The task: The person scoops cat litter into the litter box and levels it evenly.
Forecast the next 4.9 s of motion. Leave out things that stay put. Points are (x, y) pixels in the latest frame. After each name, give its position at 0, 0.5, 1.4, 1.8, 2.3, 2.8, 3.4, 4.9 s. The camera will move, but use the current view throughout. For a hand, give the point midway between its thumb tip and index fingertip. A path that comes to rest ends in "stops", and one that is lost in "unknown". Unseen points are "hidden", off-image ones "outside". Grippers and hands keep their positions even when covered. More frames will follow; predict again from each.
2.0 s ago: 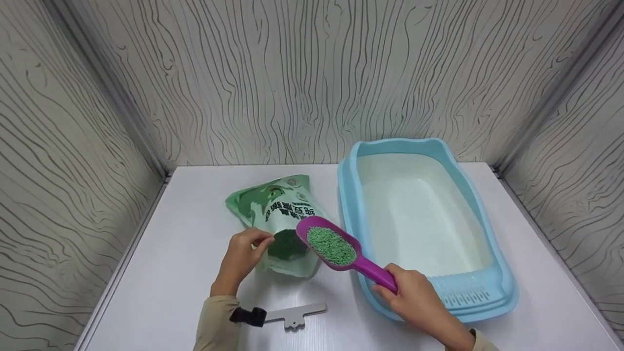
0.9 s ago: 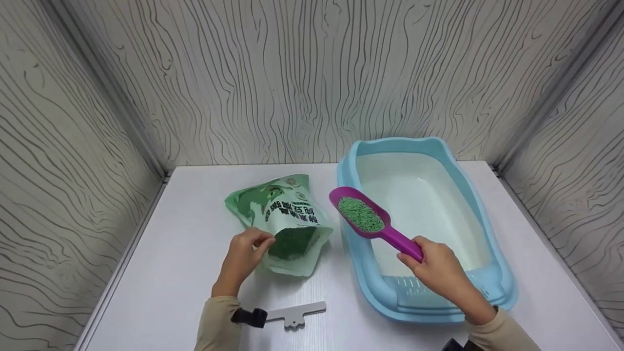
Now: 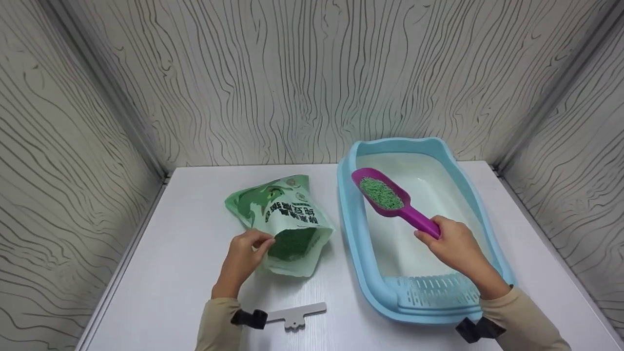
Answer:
purple plastic scoop: (393, 201) (399, 194) (398, 186) (399, 184) (398, 184) (391, 188) (385, 191) (377, 191)
right hand: (429, 243) (434, 233) (430, 218) (428, 215) (424, 213) (415, 214) (408, 214) (393, 205)

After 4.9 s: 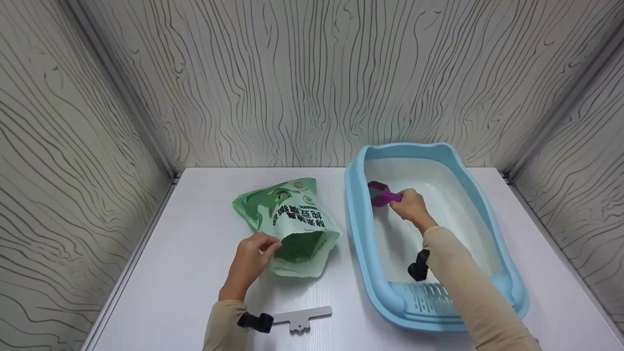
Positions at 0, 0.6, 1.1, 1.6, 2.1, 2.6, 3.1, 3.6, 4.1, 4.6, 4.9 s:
purple plastic scoop: (384, 196) (389, 192) (395, 189) (403, 188) (409, 187) (413, 186) (418, 183) (420, 180) (426, 178) (422, 181) (416, 186)
right hand: (401, 210) (405, 207) (410, 207) (419, 206) (425, 206) (428, 207) (434, 206) (438, 203) (443, 202) (441, 206) (435, 210)

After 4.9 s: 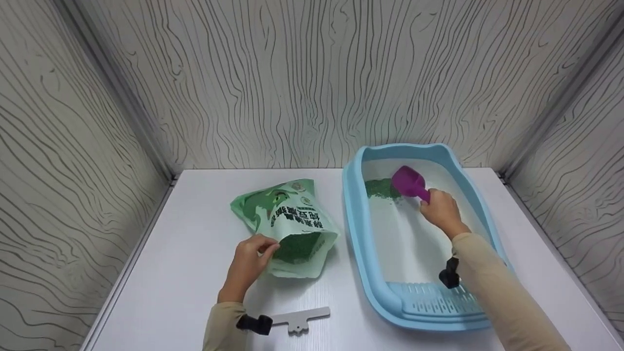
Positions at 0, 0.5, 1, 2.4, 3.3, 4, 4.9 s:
purple plastic scoop: (413, 186) (410, 189) (410, 200) (410, 213) (412, 217) (392, 231) (359, 257)
right hand: (432, 211) (431, 212) (432, 223) (439, 240) (449, 246) (433, 258) (399, 280)

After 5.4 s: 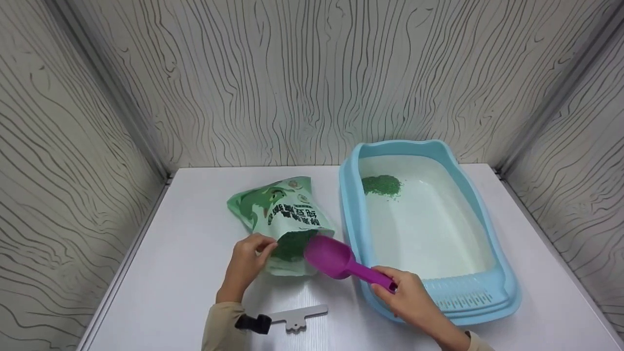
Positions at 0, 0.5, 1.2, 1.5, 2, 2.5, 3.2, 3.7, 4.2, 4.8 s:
purple plastic scoop: (343, 263) (335, 267) (333, 271) (329, 273) (323, 271) (317, 267) (310, 264) (310, 260) (311, 260) (311, 266)
right hand: (375, 287) (360, 292) (356, 300) (354, 300) (344, 300) (336, 297) (329, 294) (330, 290) (332, 292) (336, 304)

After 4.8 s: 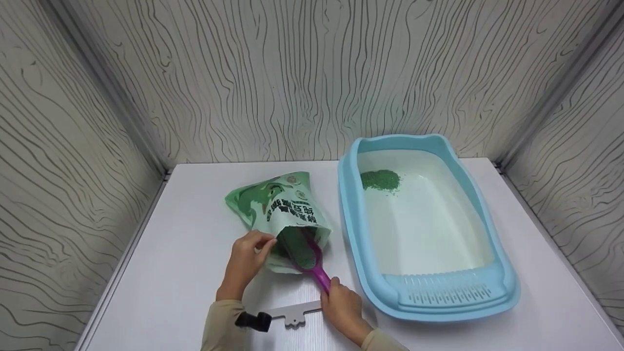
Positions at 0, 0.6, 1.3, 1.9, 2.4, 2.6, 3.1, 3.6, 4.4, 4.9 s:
purple plastic scoop: (309, 261) (308, 261) (307, 263) (311, 266) (312, 273) (312, 275) (313, 277) (319, 279) (325, 275) (334, 269)
right hand: (334, 299) (333, 298) (335, 302) (338, 305) (342, 313) (342, 316) (345, 321) (353, 322) (360, 317) (369, 309)

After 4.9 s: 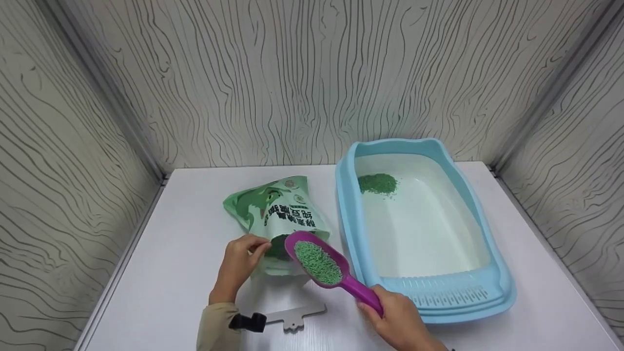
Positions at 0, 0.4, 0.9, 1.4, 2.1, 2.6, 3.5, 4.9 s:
purple plastic scoop: (332, 272) (346, 260) (358, 252) (375, 235) (390, 223) (400, 215) (410, 201) (420, 186)
right hand: (368, 312) (381, 300) (394, 291) (411, 278) (426, 264) (434, 255) (447, 239) (446, 217)

